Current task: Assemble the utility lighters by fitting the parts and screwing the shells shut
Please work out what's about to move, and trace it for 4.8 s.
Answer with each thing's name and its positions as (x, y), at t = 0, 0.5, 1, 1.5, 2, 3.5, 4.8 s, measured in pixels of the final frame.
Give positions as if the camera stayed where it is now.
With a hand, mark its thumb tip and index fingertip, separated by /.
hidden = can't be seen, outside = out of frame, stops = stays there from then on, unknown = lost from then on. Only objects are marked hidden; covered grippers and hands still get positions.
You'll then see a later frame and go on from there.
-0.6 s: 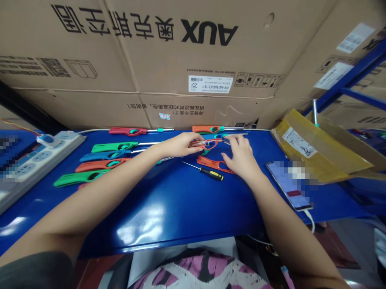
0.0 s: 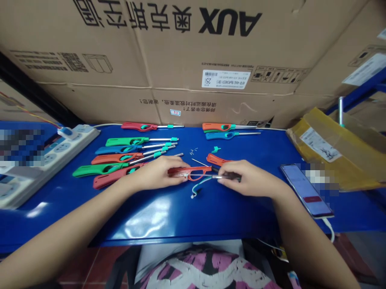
orange lighter shell half: (189, 172) (190, 180) (191, 178) (193, 177) (193, 177) (194, 170) (196, 173)
orange lighter shell half: (220, 161) (222, 158) (222, 158) (222, 158) (222, 158) (230, 144) (203, 188)
black and yellow screwdriver: (218, 169) (209, 162) stops
metal nozzle tube with wired igniter: (224, 177) (223, 183) (230, 186) (227, 193) (228, 194) (233, 192) (233, 192)
clear plastic gas tank: (180, 174) (180, 179) (184, 184) (185, 190) (184, 193) (178, 198) (178, 198)
left hand: (186, 180)/(191, 172) (185, 184)/(187, 177) (192, 185)/(194, 184) (192, 194)/(196, 191) (190, 198)/(194, 196) (180, 177)/(183, 175) (187, 181)/(192, 174)
right hand: (220, 180)/(222, 182) (216, 180)/(217, 180) (198, 183)/(199, 186) (201, 191)/(202, 197) (200, 195)/(203, 201) (235, 147)/(234, 147) (215, 162)/(215, 164)

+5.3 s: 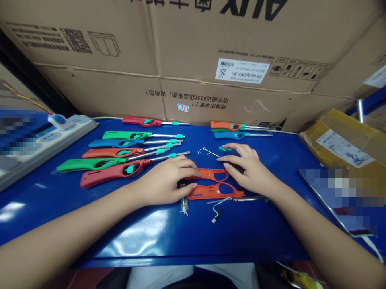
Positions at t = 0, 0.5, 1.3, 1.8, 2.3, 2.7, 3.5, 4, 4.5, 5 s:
black and yellow screwdriver: (226, 161) (231, 159) (230, 150) (233, 151) (233, 151) (234, 150) (233, 152) (233, 153) (236, 155) (236, 155)
teal plastic trigger: (224, 148) (224, 148) (224, 148) (224, 148) (224, 148) (224, 148) (224, 148) (232, 151) (237, 146) (243, 141)
clear plastic gas tank: (185, 205) (185, 205) (185, 205) (185, 205) (185, 205) (185, 205) (185, 205) (185, 205) (185, 205) (182, 196)
left hand: (196, 185)/(203, 179) (197, 189)/(203, 186) (196, 188)/(203, 185) (195, 172)/(196, 166) (199, 165)/(199, 158) (204, 146)/(205, 139) (202, 178)/(201, 176) (198, 191)/(200, 185) (195, 193)/(197, 185) (181, 197)/(185, 190)
right hand: (226, 164)/(218, 162) (232, 162)/(230, 161) (234, 150)/(231, 149) (236, 151)/(232, 150) (235, 151)/(232, 151) (237, 150)/(233, 149) (235, 153)/(225, 144) (237, 150)/(231, 151) (248, 152)/(240, 149) (247, 148)/(245, 147)

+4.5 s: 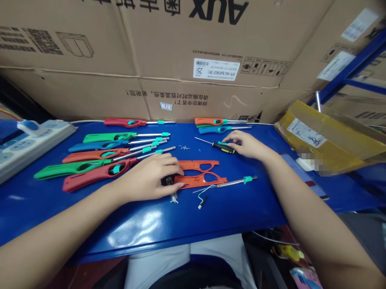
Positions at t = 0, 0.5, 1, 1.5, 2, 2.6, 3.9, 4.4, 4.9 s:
orange lighter shell half: (200, 181) (200, 181) (200, 181) (200, 181) (200, 181) (192, 178) (196, 179) stops
metal nozzle tube with wired igniter: (232, 183) (232, 183) (232, 183) (232, 183) (232, 183) (232, 183) (227, 176) stops
teal plastic trigger: (219, 139) (223, 134) (201, 169) (198, 170) (194, 172) (205, 176) stops
clear plastic gas tank: (173, 193) (169, 189) (168, 187) hidden hidden hidden hidden hidden hidden
left hand: (182, 185)/(184, 178) (168, 190)/(172, 184) (167, 189)/(174, 184) (171, 178)/(176, 170) (190, 178)/(191, 176) (188, 185)/(193, 174) (186, 184)/(192, 177) (190, 186)/(193, 179) (188, 178)/(189, 175)
right hand: (230, 144)/(223, 142) (227, 140)/(226, 139) (207, 169)/(203, 170) (204, 172)/(201, 171) (202, 175)/(192, 170) (209, 180)/(205, 178) (231, 179)/(231, 181) (226, 175)/(228, 174) (226, 177)/(226, 176)

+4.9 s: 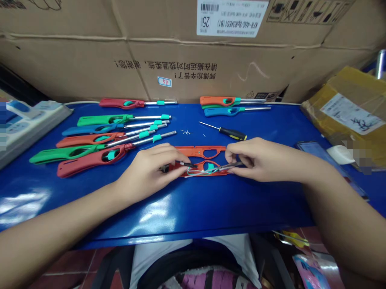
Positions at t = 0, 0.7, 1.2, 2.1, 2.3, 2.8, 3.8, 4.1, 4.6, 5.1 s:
orange lighter shell half: (198, 169) (199, 169) (198, 172) (198, 173) (197, 173) (196, 173) (193, 175) stops
metal nozzle tube with wired igniter: (234, 165) (235, 167) (235, 172) (233, 174) (232, 174) (232, 175) stops
teal plastic trigger: (210, 168) (210, 168) (210, 168) (210, 168) (210, 168) (210, 168) (205, 176) (206, 173) (213, 158) (210, 159)
left hand: (188, 168)/(189, 165) (187, 172)/(193, 167) (189, 172)/(193, 168) (190, 172)/(194, 170) (191, 173)/(195, 170) (190, 173)/(194, 171) (191, 176)/(194, 175) stops
right hand: (233, 169)/(234, 168) (234, 170)/(236, 169) (239, 173)/(243, 178) (234, 177)/(237, 177) (235, 174)/(238, 179) (226, 175)/(232, 177) (212, 182)/(211, 178) (210, 178)/(212, 174) (211, 171)/(211, 158) (211, 166)/(208, 158)

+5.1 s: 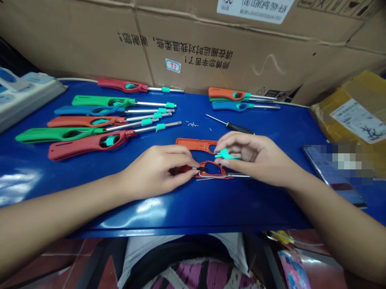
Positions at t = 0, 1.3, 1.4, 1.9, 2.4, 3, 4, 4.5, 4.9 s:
metal nozzle tube with wired igniter: (240, 175) (238, 176) (238, 176) (244, 175) (241, 176) (245, 178) (249, 173) (236, 177) (235, 178)
teal plastic trigger: (225, 154) (212, 169) (213, 169) (220, 158) (216, 169) (215, 170) (209, 173) stops
right hand: (220, 162)/(217, 153) (213, 168)/(214, 167) (215, 169)/(215, 164) (223, 156)/(219, 153) (215, 168)/(211, 165) (214, 168)/(208, 168) (207, 168)/(203, 169) (218, 175)/(218, 177) (216, 177)/(220, 180)

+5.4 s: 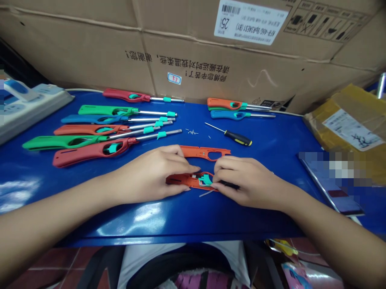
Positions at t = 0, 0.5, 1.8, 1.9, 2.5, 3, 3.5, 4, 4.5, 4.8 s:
orange lighter shell half: (195, 181) (196, 177) (199, 177) (199, 176) (200, 177) (202, 175) stops
metal nozzle tube with wired igniter: (233, 186) (232, 182) (233, 178) (233, 178) (238, 173) (241, 171) (238, 175) (237, 176) (237, 175) (234, 175)
left hand: (189, 185)/(202, 174) (193, 185)/(205, 172) (195, 186)/(203, 175) stops
right hand: (215, 184)/(218, 187) (217, 181)/(218, 183) (217, 180)/(221, 182) (217, 180)/(220, 182) (215, 179)/(218, 183) (238, 176)/(235, 176) (232, 177)/(237, 179) (232, 176)/(238, 184) (239, 176)/(238, 182) (222, 176)/(219, 177)

